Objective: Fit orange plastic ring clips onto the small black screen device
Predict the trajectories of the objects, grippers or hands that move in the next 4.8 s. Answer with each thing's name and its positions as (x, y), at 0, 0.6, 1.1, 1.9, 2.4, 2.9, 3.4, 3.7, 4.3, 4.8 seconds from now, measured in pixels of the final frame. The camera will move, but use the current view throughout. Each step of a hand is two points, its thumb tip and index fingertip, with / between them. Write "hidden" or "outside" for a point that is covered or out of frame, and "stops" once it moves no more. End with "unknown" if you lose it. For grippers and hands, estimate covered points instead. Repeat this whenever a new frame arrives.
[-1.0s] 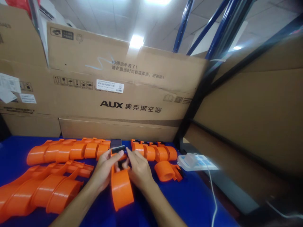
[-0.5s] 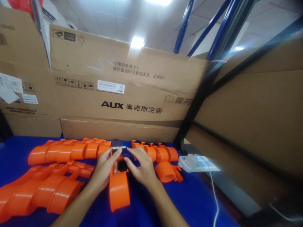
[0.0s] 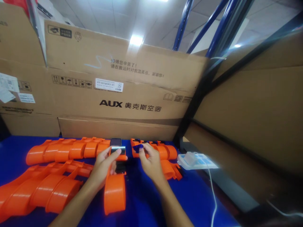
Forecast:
orange plastic ring clip: (115, 189) (118, 187) (113, 182) (121, 189) (126, 187) (108, 173) (117, 169) (122, 157) (120, 145) (120, 146)
black roller: (118, 149) (119, 150) (131, 149) hidden hidden hidden hidden hidden hidden hidden
thin metal strip: hidden hidden (115, 145) (123, 151) (126, 147) (134, 165) hidden hidden hidden hidden
left hand: (121, 150)/(119, 154) (120, 149)/(121, 154) (111, 141)/(117, 152) (121, 148)/(121, 151) (123, 153)/(122, 146) (106, 141)/(111, 147) (105, 141)/(106, 144) (104, 141)/(103, 141) (102, 142)/(103, 140) (107, 144)/(108, 142)
right hand: (140, 148)/(138, 153) (134, 155)/(131, 152) (135, 153)/(132, 147) (129, 152)/(127, 148) (133, 149)/(131, 149) (139, 159)/(138, 162) (134, 161)/(130, 158) (121, 173)/(123, 148) (125, 141)/(130, 139) (140, 152)/(135, 138)

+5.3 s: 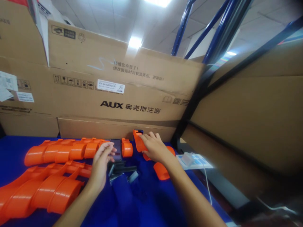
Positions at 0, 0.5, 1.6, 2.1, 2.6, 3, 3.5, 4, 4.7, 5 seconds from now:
orange plastic ring clip: (140, 142) (123, 165) (122, 183) (114, 181) (106, 179) (114, 186) (119, 188) (120, 186) (122, 186) (121, 189)
small blue plastic insert: hidden (120, 141) hidden hidden (112, 142) (119, 147) hidden hidden hidden hidden
black roller: hidden (118, 136) (120, 145) (113, 142) (106, 140) (115, 145) (118, 148) (118, 147) (117, 149) (117, 150)
left hand: (112, 146)/(112, 144) (115, 145)/(117, 142) (120, 148)/(120, 144) unknown
right hand: (144, 150)/(139, 136) (127, 179)/(114, 156) (129, 155)/(132, 161) (128, 158)/(126, 161) (125, 177)/(121, 176) (130, 152)/(128, 145) (126, 155)/(124, 143) (126, 155)/(121, 143) (128, 158)/(121, 147) (127, 158)/(123, 148)

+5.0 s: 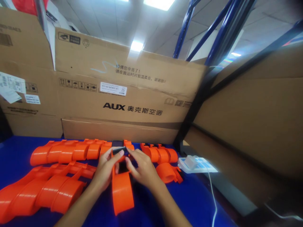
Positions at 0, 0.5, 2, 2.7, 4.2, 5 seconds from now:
orange plastic ring clip: (123, 189) (120, 193) (120, 184) (129, 193) (121, 171) (148, 149)
black roller: (119, 151) (120, 152) (137, 152) hidden hidden hidden
thin metal strip: hidden hidden (115, 145) (124, 153) hidden hidden
left hand: (123, 151)/(124, 150) (123, 150)/(124, 150) (114, 143)/(120, 151) (125, 152)/(124, 149) (108, 142)/(110, 146) (108, 143)/(114, 144)
right hand: (129, 159)/(125, 149) (140, 152)/(140, 157) (139, 155)/(138, 151) (131, 156)/(127, 153) (135, 168)/(132, 162) (143, 148)/(149, 142)

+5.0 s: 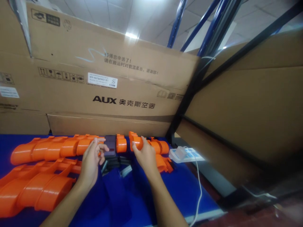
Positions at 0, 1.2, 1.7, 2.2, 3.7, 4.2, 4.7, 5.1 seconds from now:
orange plastic ring clip: (136, 142) (129, 141) stops
orange plastic ring clip: (146, 143) (141, 146) (144, 137) (104, 183) (91, 175) (90, 172) (90, 171) (105, 173)
small blue plastic insert: hidden hidden hidden (114, 147) (105, 137) (103, 137) (100, 136) (115, 147)
black roller: hidden hidden hidden (111, 140) (99, 136) (96, 135) (93, 134) (111, 141)
left hand: (97, 138)/(104, 139) (104, 142)/(106, 143) (108, 144)/(111, 144) (111, 146)/(111, 145) (95, 138)/(103, 143) unknown
right hand: (135, 142)/(141, 135) (145, 150)/(140, 140) (151, 145)/(145, 131) (109, 198)/(107, 167) (128, 147)/(128, 152) (112, 160)/(109, 157) (107, 154)/(105, 154) (118, 149)/(117, 137)

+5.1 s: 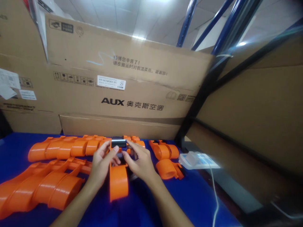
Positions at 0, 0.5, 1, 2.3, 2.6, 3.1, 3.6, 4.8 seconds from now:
orange plastic ring clip: (118, 180) (119, 184) (124, 181) (120, 186) (119, 187) (120, 189) (122, 190) (118, 190)
small blue plastic insert: (123, 149) (126, 151) hidden (130, 148) (143, 156) hidden hidden hidden
black roller: (119, 143) (120, 146) (116, 146) (117, 148) (117, 149) (118, 150) (120, 152) (138, 166)
left hand: (119, 146)/(117, 143) (121, 148)/(120, 148) (120, 146)/(120, 145) (121, 148)/(119, 149) (122, 149)/(120, 148) (123, 150)/(122, 149) (125, 152)/(124, 149) (122, 149)/(121, 148)
right hand: (126, 151)/(126, 139) (128, 152)/(124, 144) (129, 154)/(123, 141) (131, 148)/(129, 151) (138, 156)/(142, 161) (136, 158)/(134, 157) (132, 151)/(130, 145) (134, 170)/(133, 164)

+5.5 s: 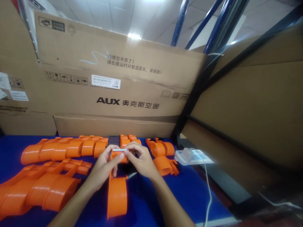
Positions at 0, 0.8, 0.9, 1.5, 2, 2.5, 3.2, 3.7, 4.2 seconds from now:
orange plastic ring clip: (117, 193) (97, 176) (99, 173) (111, 160) (151, 135) (147, 141) (144, 146) stops
orange plastic ring clip: (164, 166) (164, 166) (164, 166) (164, 166) (164, 166) (164, 166) (160, 165) (166, 175) (106, 179)
thin metal strip: (119, 150) (133, 162) (129, 174) hidden hidden hidden hidden hidden hidden
left hand: (123, 156)/(121, 151) (101, 138)/(105, 142) unknown
right hand: (125, 150)/(124, 151) (139, 157)/(139, 159) (136, 168)/(135, 168) (114, 182)/(115, 151) (148, 136)/(156, 130) (145, 141)/(152, 137) (154, 162)/(161, 153) (163, 177)/(158, 153) (123, 181)/(111, 167)

